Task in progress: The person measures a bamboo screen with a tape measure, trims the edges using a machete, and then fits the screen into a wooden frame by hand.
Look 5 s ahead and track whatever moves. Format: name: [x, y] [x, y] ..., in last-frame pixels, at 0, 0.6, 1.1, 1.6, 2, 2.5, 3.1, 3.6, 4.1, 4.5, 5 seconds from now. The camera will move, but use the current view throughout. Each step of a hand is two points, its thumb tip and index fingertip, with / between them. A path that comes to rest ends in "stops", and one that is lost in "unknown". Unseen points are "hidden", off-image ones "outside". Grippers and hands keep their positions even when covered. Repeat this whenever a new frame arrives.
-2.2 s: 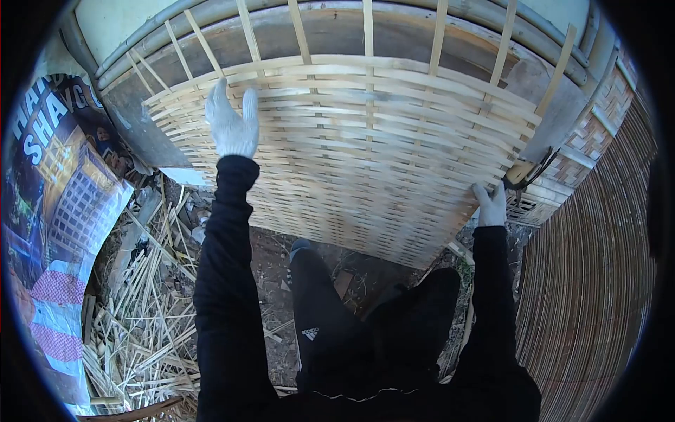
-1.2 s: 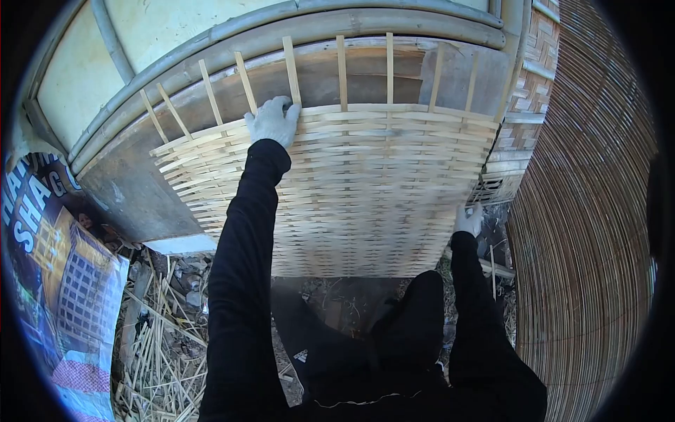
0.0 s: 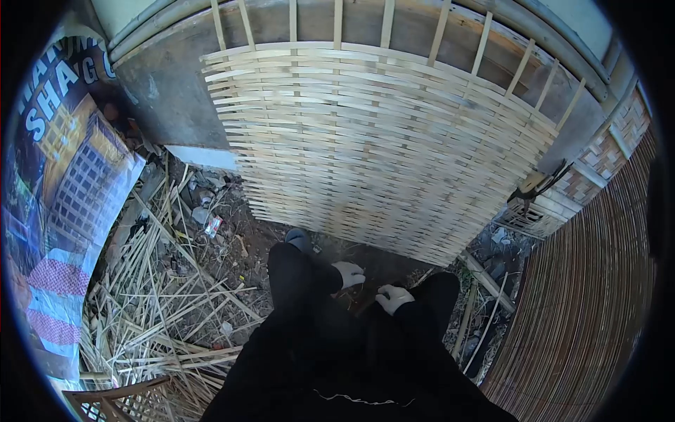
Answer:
left hand: [362, 277]/[361, 270] [342, 275]/[337, 273] [353, 271]/[350, 266] [361, 157]/[353, 156] [307, 97]/[314, 112] [305, 101]/[308, 109] [293, 107]/[287, 101] [292, 107]/[290, 100] [310, 108]/[308, 104] [310, 108]/[307, 106] [358, 159]/[357, 158]
right hand: [377, 296]/[381, 289] [366, 294]/[370, 288] [352, 301]/[355, 294] [341, 302]/[342, 296] [344, 293]/[344, 287] [342, 295]/[339, 291] stops

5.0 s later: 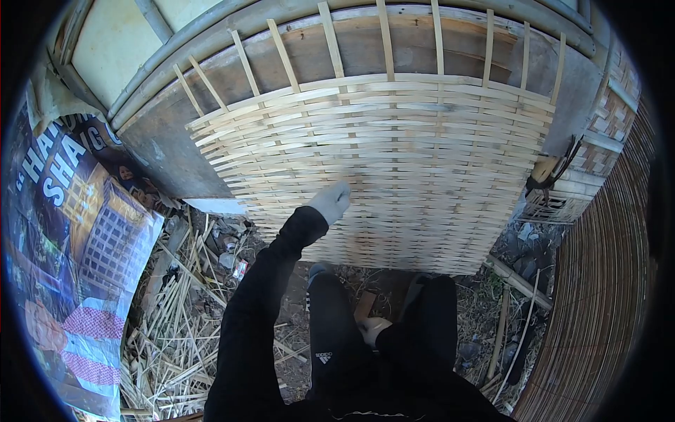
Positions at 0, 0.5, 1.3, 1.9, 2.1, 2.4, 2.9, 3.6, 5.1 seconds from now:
left hand: [346, 197]/[346, 196] [354, 203]/[354, 204] [331, 147]/[339, 127] [343, 222]/[344, 205] [357, 288]/[355, 280] [378, 263]/[376, 256] [400, 219]/[395, 223] [355, 238]/[348, 239] [359, 286]/[352, 282]
right hand: [360, 328]/[360, 327] [375, 283]/[372, 280] [359, 166]/[357, 167] [503, 250]/[502, 246] [522, 303]/[529, 299] [476, 350]/[483, 347] [435, 311]/[453, 297] [444, 315]/[461, 304] [450, 314]/[466, 304]

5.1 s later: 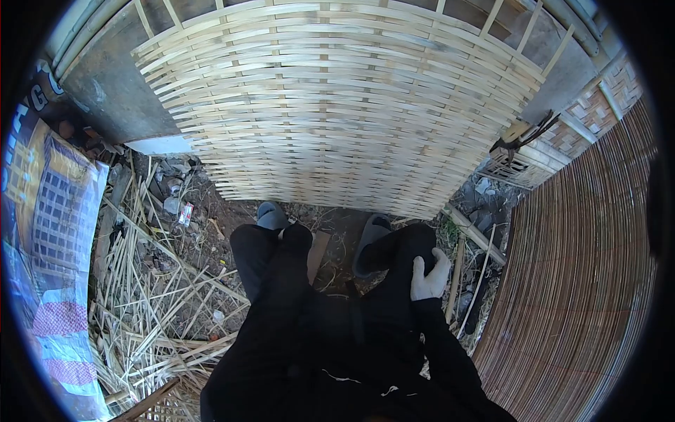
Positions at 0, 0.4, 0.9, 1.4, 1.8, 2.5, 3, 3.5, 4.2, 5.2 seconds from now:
left hand: [315, 225]/[307, 222] [356, 111]/[347, 120] [316, 162]/[311, 163] [374, 169]/[359, 169] [391, 184]/[386, 184] [393, 204]/[386, 205] [341, 216]/[336, 216] [374, 194]/[371, 191] [368, 215]/[363, 210] [308, 178]/[303, 182]
right hand: [420, 260]/[437, 250] [412, 257]/[429, 247] [427, 261]/[442, 253] [423, 258]/[437, 249] [427, 253]/[440, 244] [432, 248]/[437, 247] [419, 181]/[417, 190] [404, 188]/[404, 196] [402, 188]/[410, 187] [311, 201]/[314, 203]

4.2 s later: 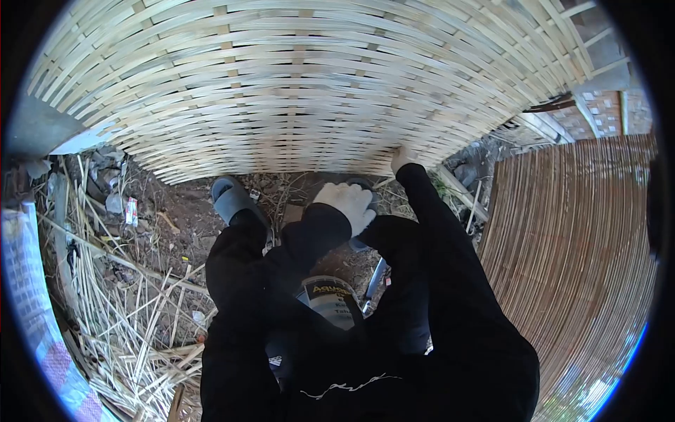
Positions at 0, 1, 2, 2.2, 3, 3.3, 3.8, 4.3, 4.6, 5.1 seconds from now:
left hand: [369, 211]/[359, 200] [279, 166]/[270, 168] [322, 168]/[311, 171] [264, 155]/[242, 157] [302, 177]/[297, 182] [267, 139]/[259, 142] [232, 141]/[220, 147] [248, 154]/[243, 158] [234, 141]/[229, 146] [256, 149]/[254, 152]
right hand: [389, 149]/[398, 146] [287, 197]/[289, 195] [334, 157]/[339, 159] [326, 155]/[333, 156] [318, 158]/[326, 157] [316, 153]/[322, 151] [308, 160]/[314, 155] [300, 159]/[304, 155] stops

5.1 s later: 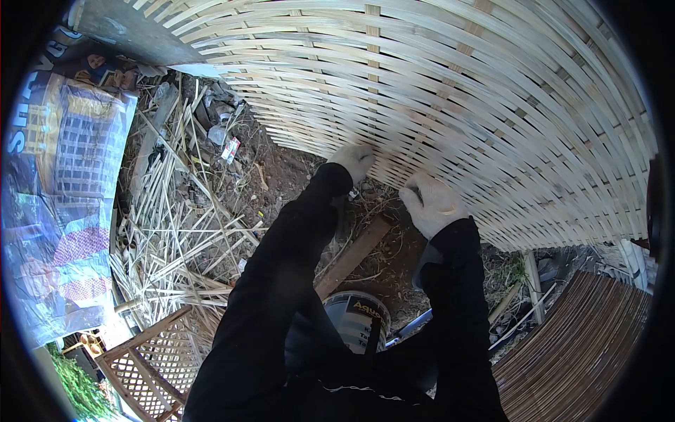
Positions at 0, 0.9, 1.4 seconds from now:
left hand: [372, 158]/[369, 159] [344, 145]/[343, 144] [328, 124]/[323, 126]

